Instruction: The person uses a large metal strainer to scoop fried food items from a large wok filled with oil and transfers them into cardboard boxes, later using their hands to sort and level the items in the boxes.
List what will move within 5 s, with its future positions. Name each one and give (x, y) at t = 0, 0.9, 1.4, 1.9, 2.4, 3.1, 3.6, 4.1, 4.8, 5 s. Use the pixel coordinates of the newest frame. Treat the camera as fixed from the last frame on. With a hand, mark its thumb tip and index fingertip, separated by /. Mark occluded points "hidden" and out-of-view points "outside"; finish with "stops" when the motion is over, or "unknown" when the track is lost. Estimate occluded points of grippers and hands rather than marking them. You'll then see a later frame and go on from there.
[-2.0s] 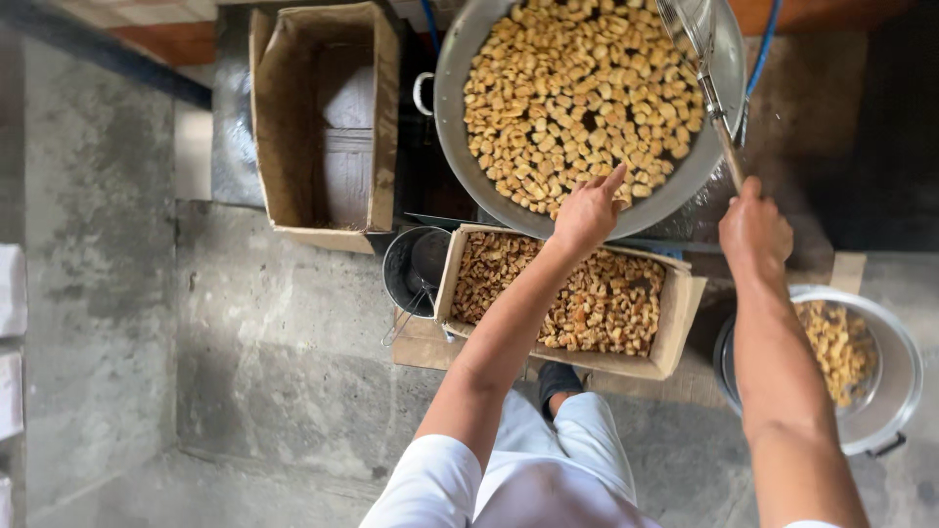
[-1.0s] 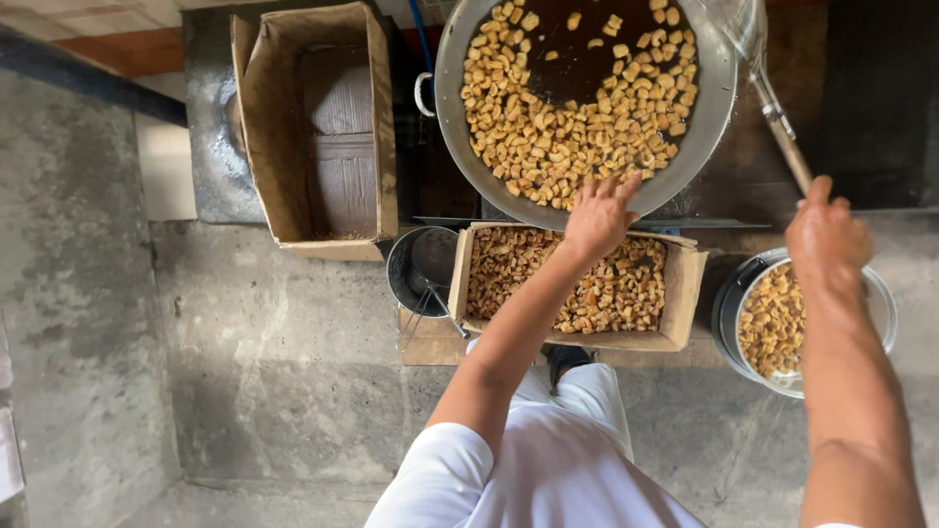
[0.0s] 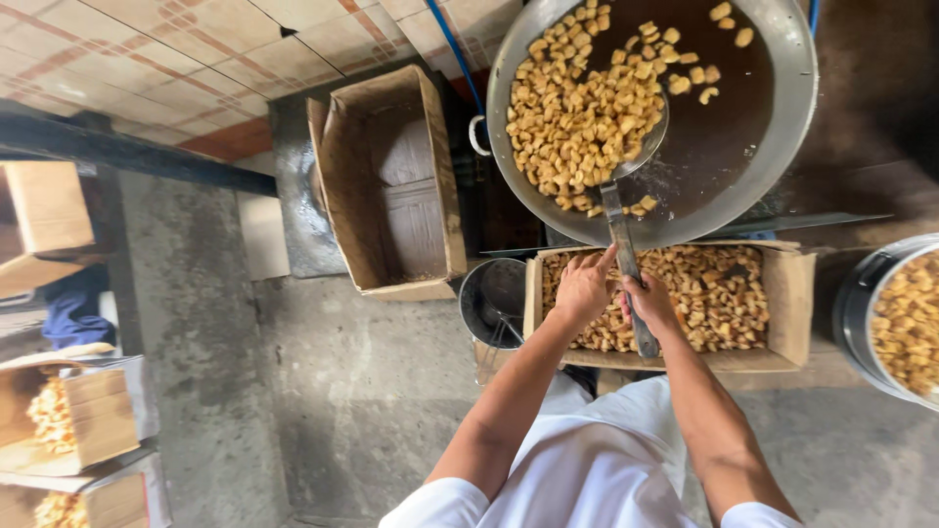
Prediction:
large metal wire strainer: (616, 161) (646, 231) (647, 241) (642, 243) (641, 229) (605, 226) (579, 217) (593, 214) (595, 215) (604, 214)
large batch of golden fried pieces: (587, 125) (641, 180) (639, 187) (636, 189) (638, 180) (601, 179) (578, 174) (600, 176) (597, 169) (608, 161)
single golden fried piece: hidden hidden hidden hidden hidden hidden hidden (571, 251) (624, 234) hidden
left hand: (615, 284)/(613, 243) (659, 320)/(652, 321) (671, 338)/(651, 333) (669, 333)/(651, 331) (656, 322)/(643, 317) (621, 313)/(608, 318) (591, 301)/(578, 305) (591, 298)/(579, 300) (599, 302)/(584, 302) (607, 306)/(595, 310)
right hand: (623, 276)/(624, 286) (665, 375)/(663, 378) (659, 388)/(664, 392) (656, 403)/(661, 405) (641, 382)/(644, 383) (604, 366)/(606, 349) (612, 286)/(611, 287) (572, 260)/(584, 253) (615, 248)/(635, 237) (618, 306)/(617, 315)

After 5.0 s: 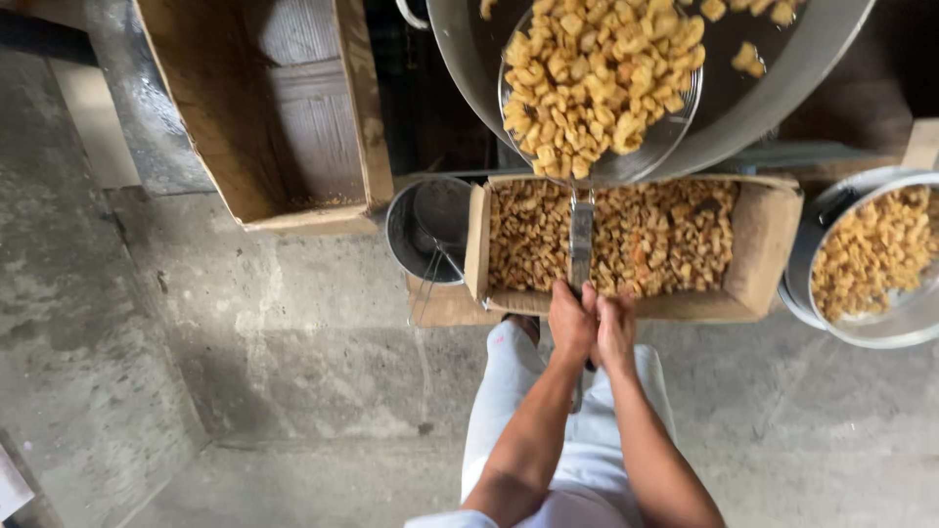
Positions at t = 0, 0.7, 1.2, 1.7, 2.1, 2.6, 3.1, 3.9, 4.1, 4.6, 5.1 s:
large metal wire strainer: (590, 158) (662, 187) (851, 240) outside (899, 393) (938, 434) outside outside outside (655, 6) outside
large batch of golden fried pieces: (599, 81) (781, 111) outside outside outside outside stops
medium batch of golden fried pieces: hidden hidden outside outside outside outside outside outside outside (585, 72) (595, 73)
left hand: (588, 282)/(570, 285) (637, 310)/(621, 326) (768, 358)/(735, 365) (858, 427)/(837, 438) (811, 398)/(806, 415) (818, 425)/(809, 439) (853, 394)/(832, 387) (734, 211)/(742, 163) (726, 190)/(729, 134) (631, 231)/(618, 189) (625, 215)/(620, 172)
right hand: (601, 283)/(598, 292) (629, 370)/(611, 376) (727, 412)/(709, 404) (796, 453)/(792, 456) (773, 421)/(788, 427) (782, 437)/(782, 434) (819, 469)/(824, 457) (876, 165)/(910, 141) (833, 126)/(854, 107) (875, 180)/(877, 148) (929, 181)/outside

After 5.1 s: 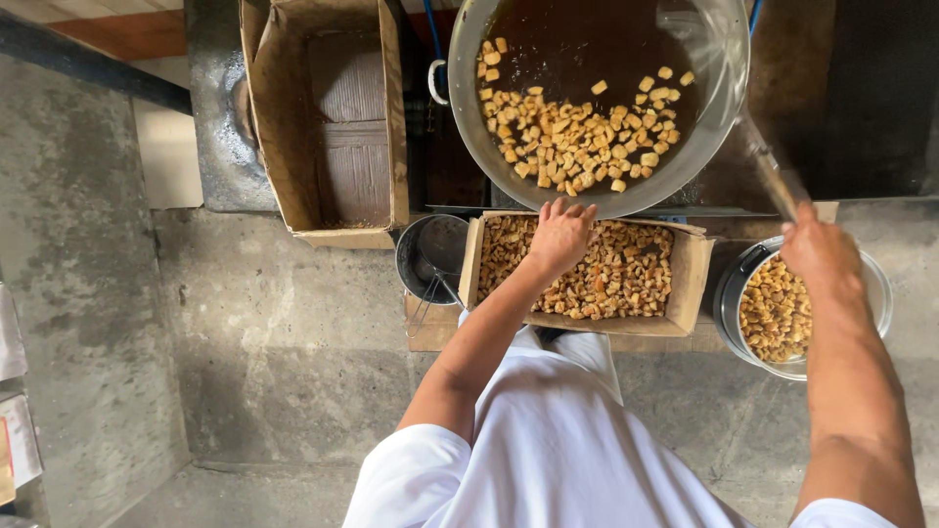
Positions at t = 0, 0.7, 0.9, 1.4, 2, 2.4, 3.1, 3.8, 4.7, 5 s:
large metal wire strainer: (726, 95) (571, 150) (553, 137) (620, 152) (609, 196) (611, 189) (631, 176) (614, 190) stops
medium batch of golden fried pieces: (577, 139) (540, 113) (530, 86) (621, 81) (612, 146) (616, 138) (643, 108) (630, 141) stops
left hand: (595, 233)/(593, 205) (553, 247)/(552, 224) (548, 228)/(545, 215) (608, 252)/(608, 255) (613, 287)/(610, 288) (611, 282)/(607, 285) (631, 279)/(632, 276) (620, 279)/(619, 280) (615, 279)/(613, 280) (612, 283)/(611, 281)
right hand: (790, 222)/(806, 213) (590, 263)/(590, 271) (569, 262)/(568, 273) (602, 303)/(600, 307) (592, 338)/(598, 342) (589, 354)/(593, 357) (614, 349)/(617, 351) (609, 350)/(613, 354) (603, 329)/(612, 328) (598, 328)/(608, 326)

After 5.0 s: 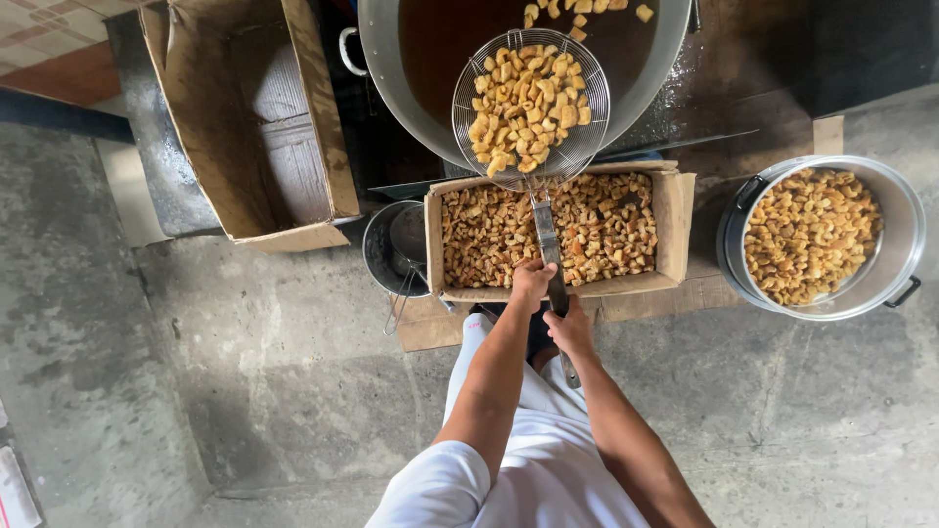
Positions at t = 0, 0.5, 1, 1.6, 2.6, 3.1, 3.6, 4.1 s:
large metal wire strainer: (536, 161) (535, 162) (532, 170) (529, 173) (548, 176) (748, 247) (816, 336) (799, 327)
medium batch of golden fried pieces: (527, 106) (527, 98) (530, 107) (528, 112) (545, 111) (784, 182) (860, 314) (805, 288)
left hand: (555, 260)/(556, 258) (552, 266)/(557, 262) (548, 272)/(550, 267) (545, 274)/(545, 274) (555, 281)/(556, 277) (679, 339)/(678, 338) (731, 358)/(724, 358) (718, 351)/(722, 360)
right hand: (546, 312)/(557, 307) (544, 313)/(553, 319) (535, 323)/(544, 327) (532, 325)/(540, 330) (545, 331)/(554, 336) (661, 374)/(661, 383) (713, 380)/(707, 387) (708, 370)/(717, 371)

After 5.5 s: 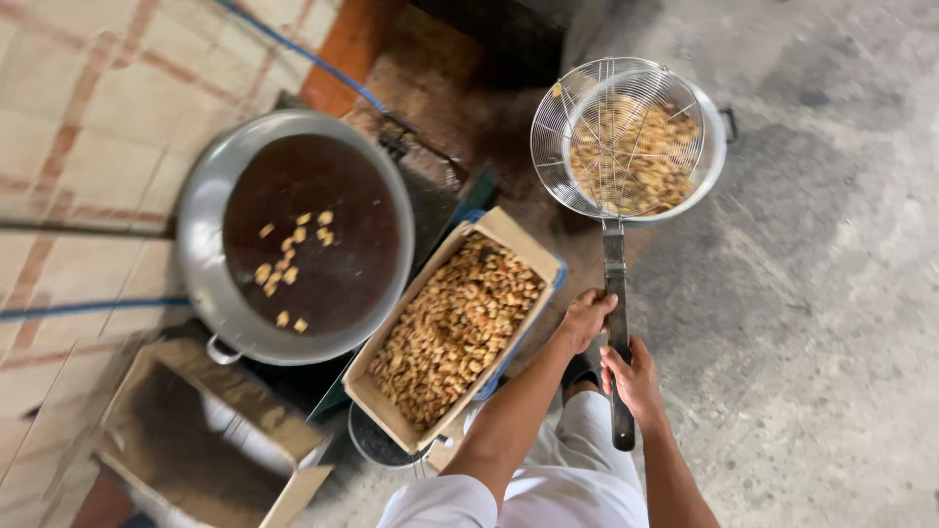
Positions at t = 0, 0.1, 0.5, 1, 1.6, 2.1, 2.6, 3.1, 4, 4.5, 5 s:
large metal wire strainer: (612, 191) (551, 192) (335, 213) (250, 229) (188, 276) (139, 310) (179, 271) (180, 314) (254, 310) (318, 325) (306, 307)
small batch of golden fried pieces: (291, 257) (291, 257) (291, 257) (291, 257) (260, 223) (205, 242) (248, 212) (239, 263) (287, 245) (342, 267) (314, 238)
left hand: (616, 294)/(617, 296) (572, 300)/(574, 301) (423, 299)/(423, 295) (329, 294)/(331, 289) (273, 316)/(276, 319) (243, 345)/(245, 348) (277, 314)/(284, 313) (281, 339)/(291, 342) (371, 357)/(367, 354) (418, 371)/(410, 367) (416, 369)/(406, 358)
right hand: (602, 347)/(608, 346) (561, 357)/(569, 358) (413, 340)/(418, 336) (317, 320)/(328, 310) (253, 342)/(264, 342) (233, 367)/(243, 373) (247, 345)/(259, 348) (252, 371)/(266, 376) (355, 390)/(371, 394) (410, 401)/(421, 402) (418, 401)/(431, 397)

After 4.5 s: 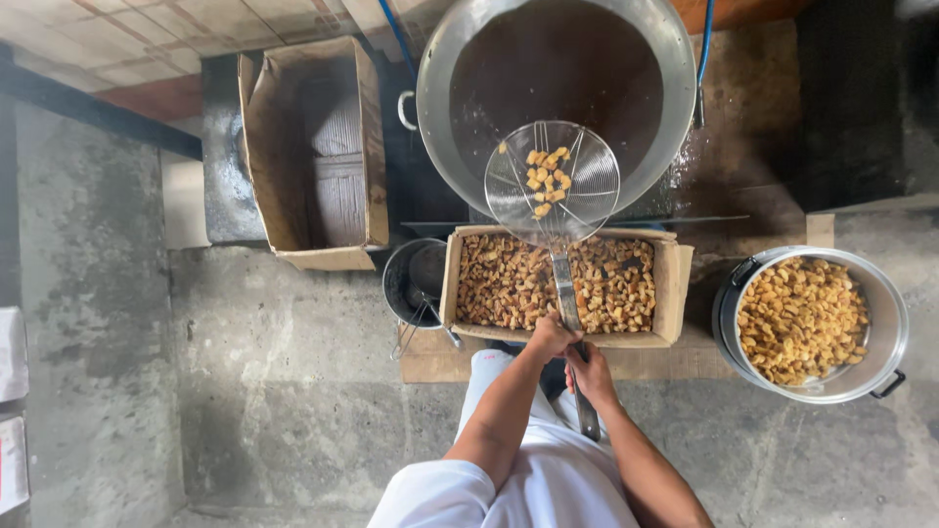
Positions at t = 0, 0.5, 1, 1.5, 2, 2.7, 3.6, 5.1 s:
large metal wire strainer: (556, 223) (565, 204) (576, 220) (566, 225) (561, 229) (565, 220) (575, 222) (886, 501)
small batch of golden fried pieces: (547, 177) (559, 138) (584, 162) (572, 162) (569, 163) (576, 142) (582, 146) (880, 458)
left hand: (584, 331)/(574, 319) (592, 332)/(587, 315) (588, 336)/(578, 324) (576, 338)/(566, 326) (568, 345)/(559, 332) (571, 339)/(567, 324) (573, 341)/(570, 329) outside
right hand: (566, 346)/(569, 354) (566, 351)/(575, 358) (559, 349)/(568, 360) (545, 350)/(554, 361) (543, 357)/(550, 367) (543, 356)/(553, 366) (550, 357)/(560, 363) (736, 522)/outside

